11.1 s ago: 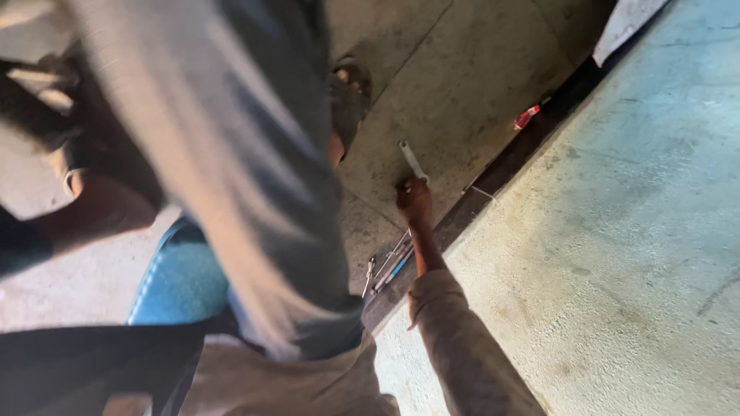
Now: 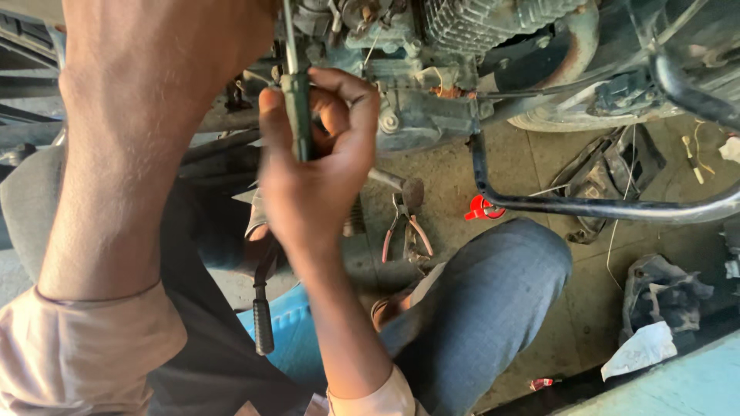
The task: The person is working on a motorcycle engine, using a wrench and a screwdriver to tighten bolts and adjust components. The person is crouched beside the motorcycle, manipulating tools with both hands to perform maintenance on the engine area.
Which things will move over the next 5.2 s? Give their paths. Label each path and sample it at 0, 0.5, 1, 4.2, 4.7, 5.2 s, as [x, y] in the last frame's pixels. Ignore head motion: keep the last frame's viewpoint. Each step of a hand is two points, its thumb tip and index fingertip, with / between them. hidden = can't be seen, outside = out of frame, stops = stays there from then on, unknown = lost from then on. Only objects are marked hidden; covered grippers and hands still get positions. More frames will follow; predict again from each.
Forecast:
green-handled screwdriver: [295, 83] [299, 80] [308, 76] [297, 71] stops
right hand: [295, 108]/[315, 86] [312, 71]/[294, 61] [296, 100]/[322, 92] [319, 69]/[283, 58] [281, 88]/[315, 88] [288, 78]/[318, 75]

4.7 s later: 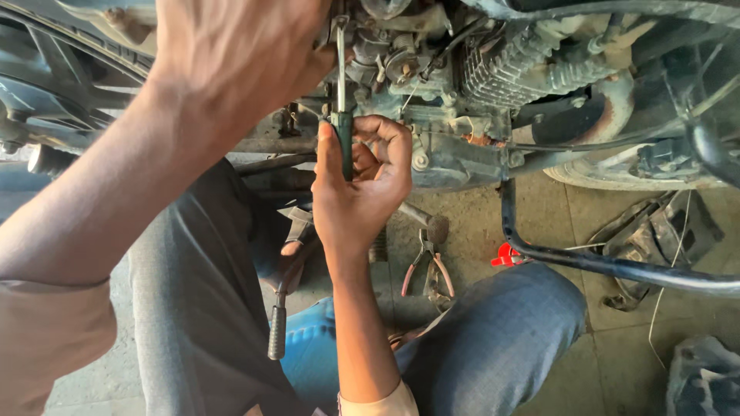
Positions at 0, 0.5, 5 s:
right hand: [326, 128]/[355, 130] [333, 120]/[359, 120] [369, 118]/[338, 111]

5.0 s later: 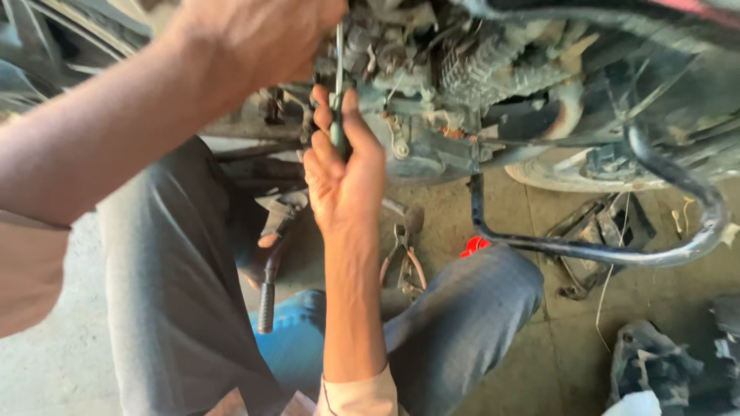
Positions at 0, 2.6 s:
left hand: [303, 33]/[305, 5] [301, 18]/[301, 11]

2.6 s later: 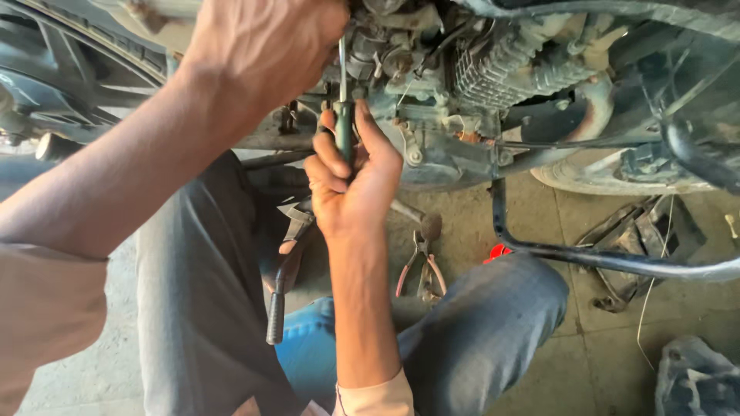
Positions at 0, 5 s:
right hand: [364, 109]/[350, 116] [370, 98]/[342, 101]

